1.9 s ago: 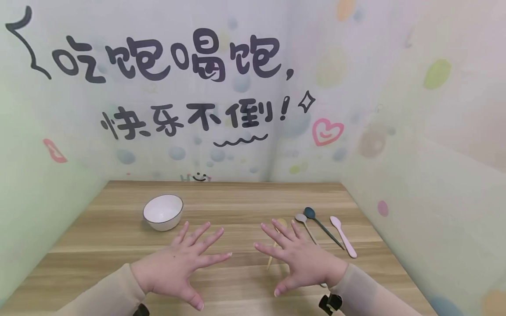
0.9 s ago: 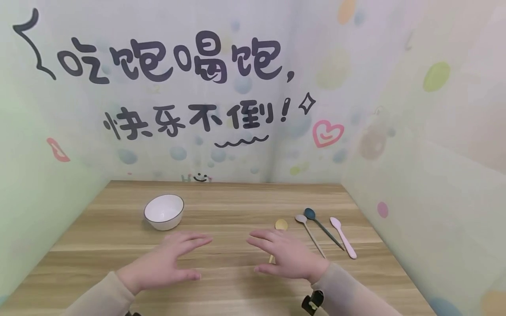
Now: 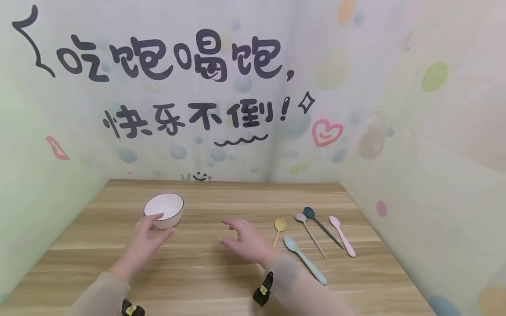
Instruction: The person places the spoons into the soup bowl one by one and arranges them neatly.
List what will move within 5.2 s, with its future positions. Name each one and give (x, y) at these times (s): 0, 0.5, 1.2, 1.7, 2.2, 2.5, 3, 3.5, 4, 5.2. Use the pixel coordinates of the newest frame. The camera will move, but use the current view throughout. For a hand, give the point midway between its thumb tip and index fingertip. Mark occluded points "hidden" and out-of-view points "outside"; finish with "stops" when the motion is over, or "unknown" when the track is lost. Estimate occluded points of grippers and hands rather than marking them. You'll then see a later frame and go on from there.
white bowl with dark rim: (164, 211) (164, 211) (165, 210) (164, 210) (171, 212) (182, 215) (196, 217) (207, 221) (220, 224) (242, 236)
left hand: (168, 222) (155, 212) (156, 210) (157, 211) (166, 213) (176, 215) (189, 218) (201, 221) (214, 225) (236, 238)
right hand: (219, 228) (205, 219) (194, 214) (195, 215) (198, 215) (201, 216) (213, 216) (223, 221) (232, 223) (253, 233)

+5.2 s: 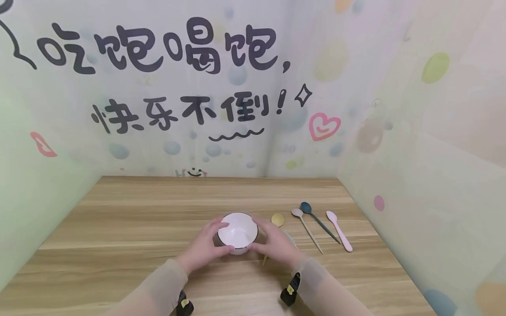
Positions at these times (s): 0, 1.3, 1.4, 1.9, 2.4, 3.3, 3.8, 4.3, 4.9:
right hand: (249, 230) (257, 232) (261, 231) (279, 234) (293, 242) (301, 260) stops

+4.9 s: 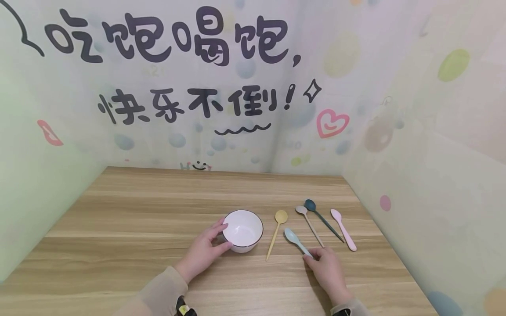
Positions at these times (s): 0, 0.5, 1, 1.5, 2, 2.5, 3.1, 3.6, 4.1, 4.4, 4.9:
light blue spoon: (305, 252) (305, 249) (299, 243) (292, 233) (282, 227) (274, 222) (264, 217) (256, 215) (252, 215) (251, 216) (249, 219)
right hand: (304, 255) (304, 253) (299, 247) (292, 239) (285, 233) (276, 225) (266, 219) (259, 215) (254, 214) stops

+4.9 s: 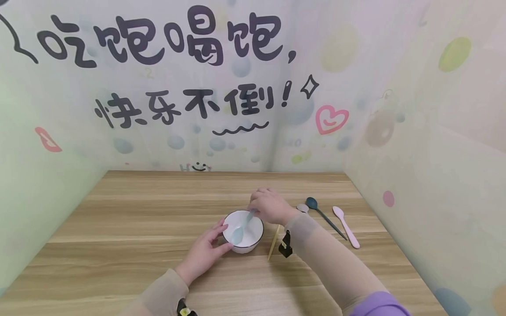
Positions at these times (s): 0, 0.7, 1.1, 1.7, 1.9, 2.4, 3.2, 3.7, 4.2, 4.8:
right hand: (251, 213) (263, 207) (277, 212) (296, 218) (304, 220) (321, 227) (320, 230) (317, 229) (315, 233) (314, 232)

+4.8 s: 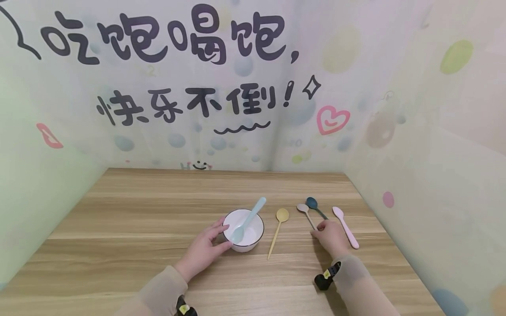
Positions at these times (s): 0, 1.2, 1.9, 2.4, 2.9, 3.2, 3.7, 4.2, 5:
gray long-handled spoon: (311, 225) (310, 224) (311, 223) (310, 221) (309, 219) (302, 232) (300, 232) (307, 230) (311, 224)
right hand: (314, 232) (314, 232) (314, 232) (313, 228) (311, 225) (312, 230) (302, 235) (309, 236) (313, 231)

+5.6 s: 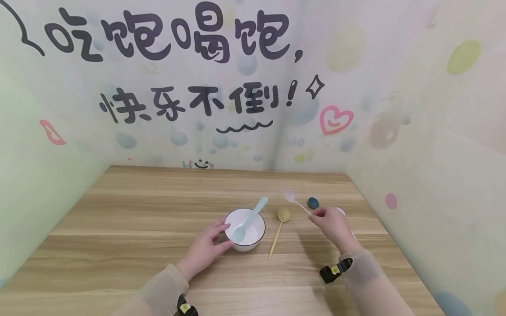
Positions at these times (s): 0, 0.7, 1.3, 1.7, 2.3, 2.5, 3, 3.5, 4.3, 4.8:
gray long-handled spoon: (308, 212) (289, 210) (271, 219) (266, 223) (261, 222) (260, 221) (257, 221) stops
right hand: (309, 217) (295, 216) (283, 222) (274, 224) (269, 219) (268, 219) (264, 218) (261, 216) (272, 210) (289, 208)

